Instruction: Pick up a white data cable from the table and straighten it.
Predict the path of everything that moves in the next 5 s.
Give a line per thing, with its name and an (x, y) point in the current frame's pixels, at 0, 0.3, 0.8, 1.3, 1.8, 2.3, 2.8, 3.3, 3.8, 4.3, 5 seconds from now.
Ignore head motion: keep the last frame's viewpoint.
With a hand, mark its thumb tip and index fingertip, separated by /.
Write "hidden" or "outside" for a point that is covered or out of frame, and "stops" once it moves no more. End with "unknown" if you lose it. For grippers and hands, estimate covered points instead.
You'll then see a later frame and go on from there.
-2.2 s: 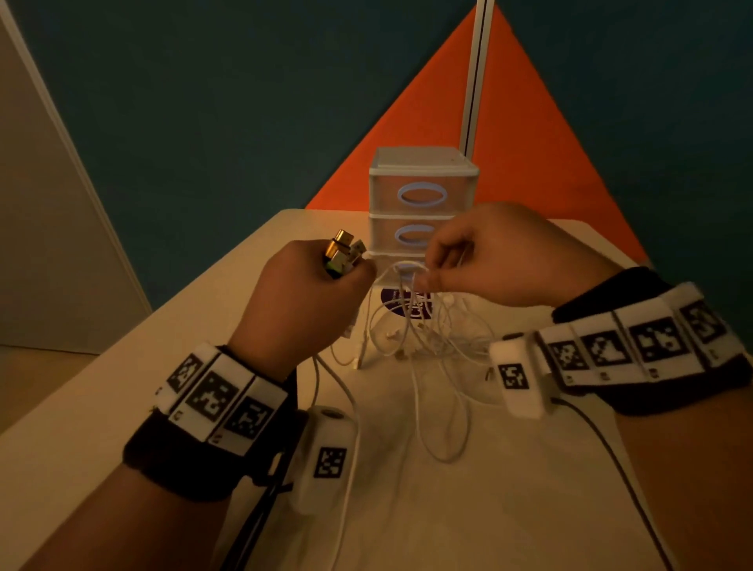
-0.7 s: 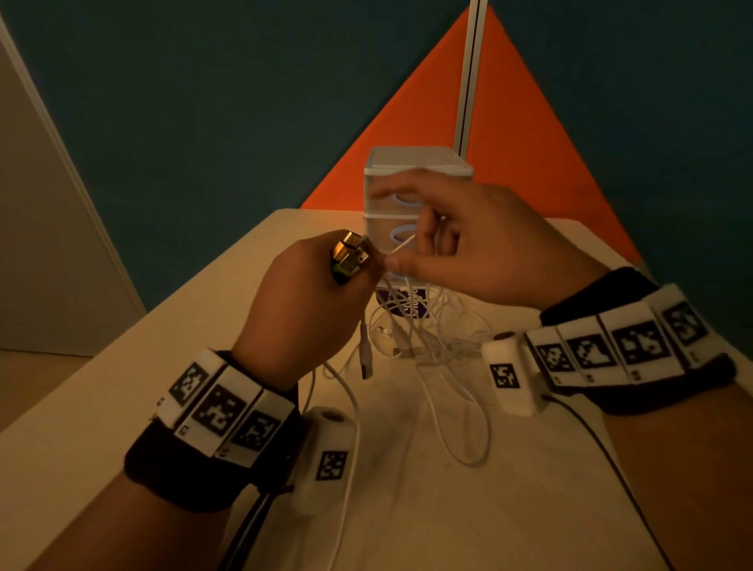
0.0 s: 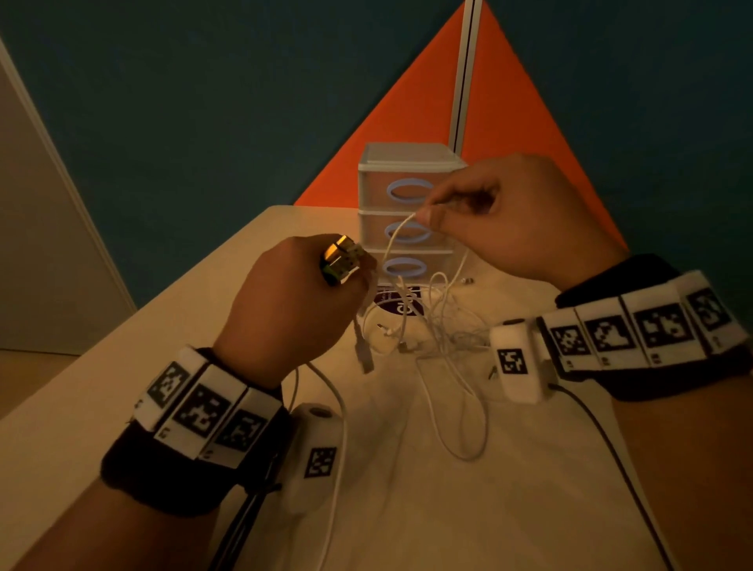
bundle of black and white cables: (341, 260) (333, 259) (354, 260) (331, 242) (350, 265) (310, 229) (289, 213) (300, 223) (352, 261) (363, 277) (294, 221)
white data cable: (414, 215) (423, 253) (405, 202) (430, 219) (386, 227) (362, 265) (355, 265) (383, 244) (444, 238) (424, 270) (363, 216)
tangle of white cables: (435, 327) (435, 327) (435, 327) (435, 327) (435, 327) (435, 327) (427, 346) (443, 329) (446, 320) (434, 335) (421, 319)
left hand: (367, 264)/(375, 273) (350, 260)/(365, 263) (396, 255)/(390, 277) (359, 237)/(357, 262) (380, 258)/(365, 293) (343, 204)/(337, 242) (323, 184)/(324, 226) (337, 196)/(326, 241) (392, 244)/(367, 288) (399, 265)/(378, 303) (322, 206)/(326, 242)
right hand: (420, 207)/(419, 205) (429, 247)/(420, 237) (415, 201)/(406, 184) (410, 238)/(416, 260) (386, 234)/(388, 212) (417, 342)/(413, 317) (418, 336)/(414, 313) (401, 289)/(399, 291) (416, 233)/(414, 231) (392, 268)/(381, 250) (421, 269)/(412, 268)

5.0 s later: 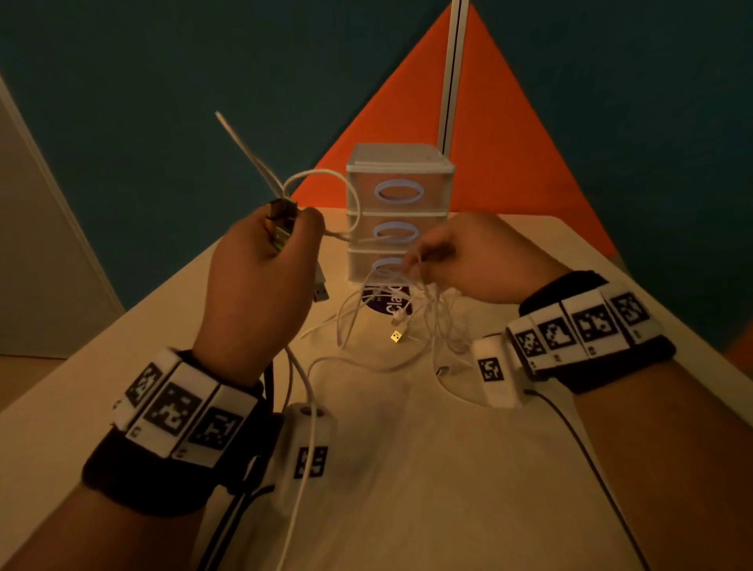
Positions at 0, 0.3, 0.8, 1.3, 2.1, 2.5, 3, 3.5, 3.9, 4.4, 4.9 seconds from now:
bundle of black and white cables: (281, 224) (306, 240) (350, 276) (353, 283) (323, 253) (341, 245) (324, 348) (166, 560) hidden outside (290, 448)
white data cable: (351, 218) (381, 239) (398, 265) (406, 262) (371, 249) (412, 264) (505, 358) (668, 437) outside hidden outside
tangle of white cables: (406, 320) (421, 366) stops
left hand: (309, 209)/(313, 244) (334, 230)/(325, 269) (381, 268)/(378, 299) (384, 277)/(371, 303) (349, 246)/(335, 278) (382, 227)/(363, 279) (400, 329)/(343, 413) (361, 519)/outside unknown
right hand: (409, 270)/(400, 269) (427, 201)/(412, 194) (367, 238)/(354, 223) (373, 238)/(368, 204) (407, 290)/(403, 300) (503, 378)/(485, 392) outside/(612, 499) outside outside unknown

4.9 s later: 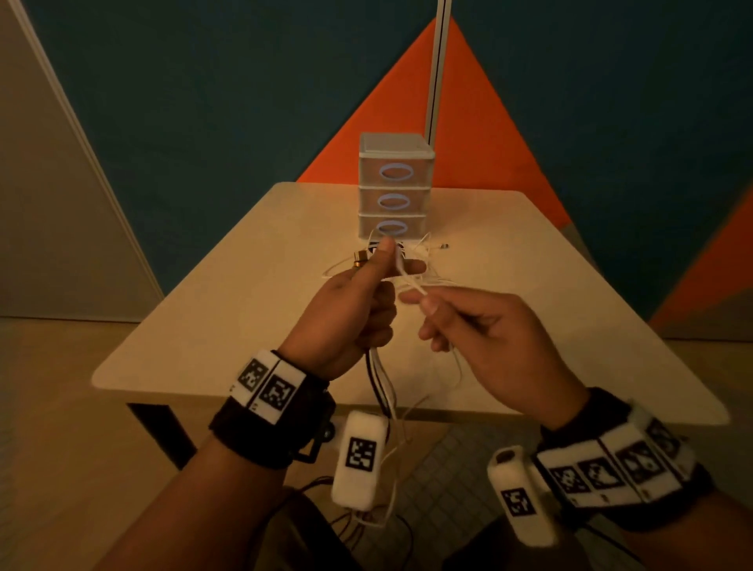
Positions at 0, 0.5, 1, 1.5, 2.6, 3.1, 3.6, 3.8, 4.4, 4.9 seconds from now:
bundle of black and white cables: (366, 268) (344, 254) (349, 260) (347, 300) (370, 349) (388, 328) (329, 287) (314, 252) (378, 182) (371, 200)
white data cable: (453, 359) (400, 400) (377, 382) hidden hidden hidden hidden hidden hidden hidden
white data cable: hidden hidden hidden hidden hidden hidden (428, 294) (427, 295) (435, 288) (441, 203)
tangle of white cables: (418, 261) (418, 261) (418, 261) (418, 261) (418, 261) (418, 261) (418, 261) (418, 261) (418, 261) (425, 236)
left hand: (394, 239)/(425, 272) (367, 234)/(369, 280) (386, 242)/(377, 279) (399, 295)/(411, 307) unknown
right hand: (429, 305)/(404, 294) (408, 395)/(404, 418) (412, 353)/(401, 310) (377, 344)/(369, 371) (355, 310)/(335, 327) (373, 324)/(348, 293) (442, 286)/(434, 288) (429, 286)/(430, 290) (435, 284)/(438, 283) (439, 169)/(438, 174)

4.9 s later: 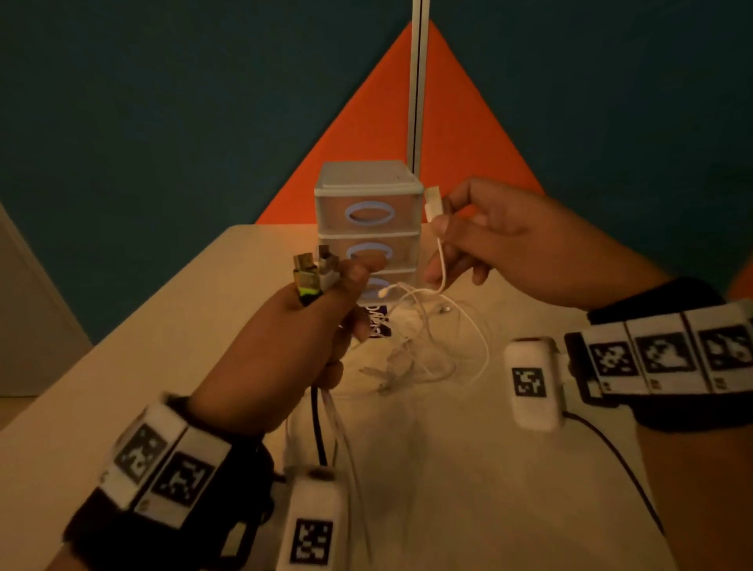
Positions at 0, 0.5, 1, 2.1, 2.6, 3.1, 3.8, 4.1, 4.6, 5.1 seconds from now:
bundle of black and white cables: (315, 277) (343, 309) (311, 298) (309, 296) (303, 288) (318, 294) (296, 290) (263, 280) (233, 274) (227, 277)
white data cable: (442, 277) (425, 291) (402, 306) (400, 320) (417, 226) (398, 207) (364, 315) (336, 294) (313, 284) (327, 296)
tangle of white cables: (418, 347) (401, 367) (376, 376) (375, 382) (398, 358) (400, 386) (402, 396) stops
left hand: (359, 265)/(387, 261) (365, 314)/(386, 329) (351, 281)/(378, 295) (353, 286)/(367, 283) (337, 290)/(354, 268) (363, 275)/(351, 235) (338, 263)/(371, 292) (308, 240)/(337, 265) (274, 236)/(310, 251) (282, 220)/(324, 256)
right hand: (434, 217)/(432, 226) (403, 226)/(398, 230) (401, 232)/(382, 223) (372, 280)/(380, 313) (442, 225)/(436, 246) (426, 199)/(417, 223) (388, 344)/(362, 337) (390, 302)/(402, 329) (429, 245)/(435, 270) (474, 358)/(510, 268)

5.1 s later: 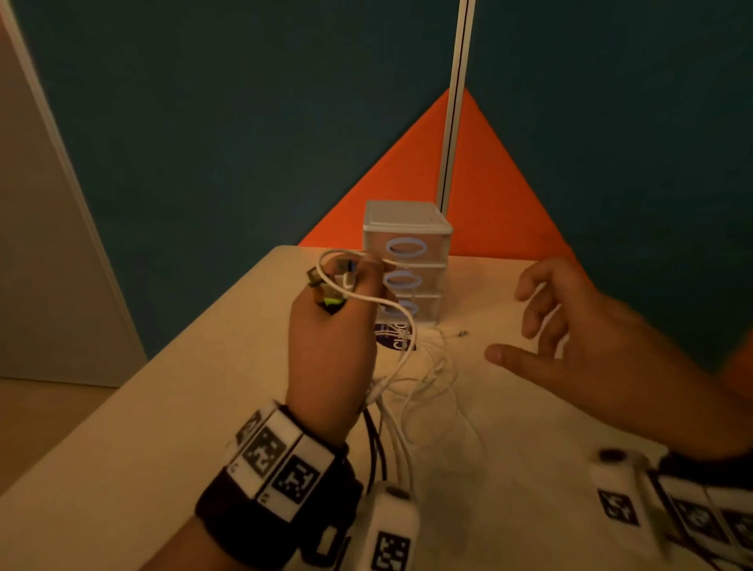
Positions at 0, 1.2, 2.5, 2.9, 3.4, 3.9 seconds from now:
bundle of black and white cables: (332, 288) (391, 454) (301, 454) (305, 462) (308, 461) (406, 559)
white data cable: (394, 305) outside outside hidden hidden hidden
left hand: (370, 256)/(392, 280) (481, 451)/(501, 493) (379, 425)/(422, 432) (387, 440)/(441, 441) (386, 458)/(439, 491) outside
right hand: (486, 355)/(513, 297) (433, 526)/outside outside (367, 567)/outside outside outside/(338, 538)

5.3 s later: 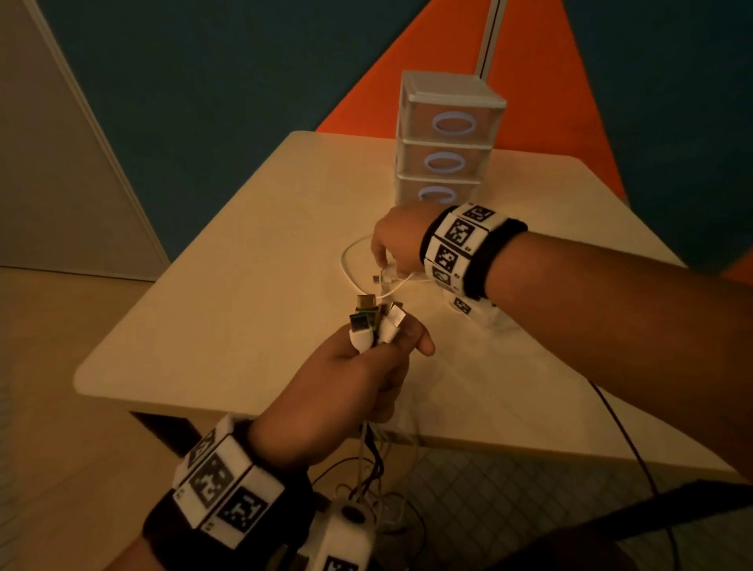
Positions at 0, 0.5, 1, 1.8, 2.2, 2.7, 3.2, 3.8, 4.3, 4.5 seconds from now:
bundle of black and white cables: (373, 326) (354, 308) (371, 254) (376, 208) (356, 195) (332, 180) (313, 170) (395, 217) (289, 157) (303, 154)
white data cable: (359, 277) (403, 232) (473, 188) (431, 264) (420, 261) (418, 237) (428, 210) (449, 228) (425, 209) (435, 209)
tangle of white cables: (571, 300) (571, 300) (571, 300) (487, 301) (462, 292) (467, 288) (500, 266) (498, 270) (485, 288) (480, 291)
left hand: (407, 327)/(425, 352) (393, 315)/(406, 331) (408, 251)/(427, 244) (409, 207)/(424, 224) (394, 194)/(410, 207) (372, 179)/(389, 191) (354, 167)/(373, 170) (420, 215)/(436, 229) (326, 138)/(340, 147) (346, 136)/(357, 145)
right hand: (396, 267)/(387, 264) (425, 203)/(429, 202) (504, 147)/(516, 143) (448, 285)/(440, 266) (412, 279)/(412, 269) (436, 256)/(439, 253) (478, 224)/(481, 221) (464, 246)/(462, 239) (511, 273)/(496, 274) (517, 246)/(485, 260)

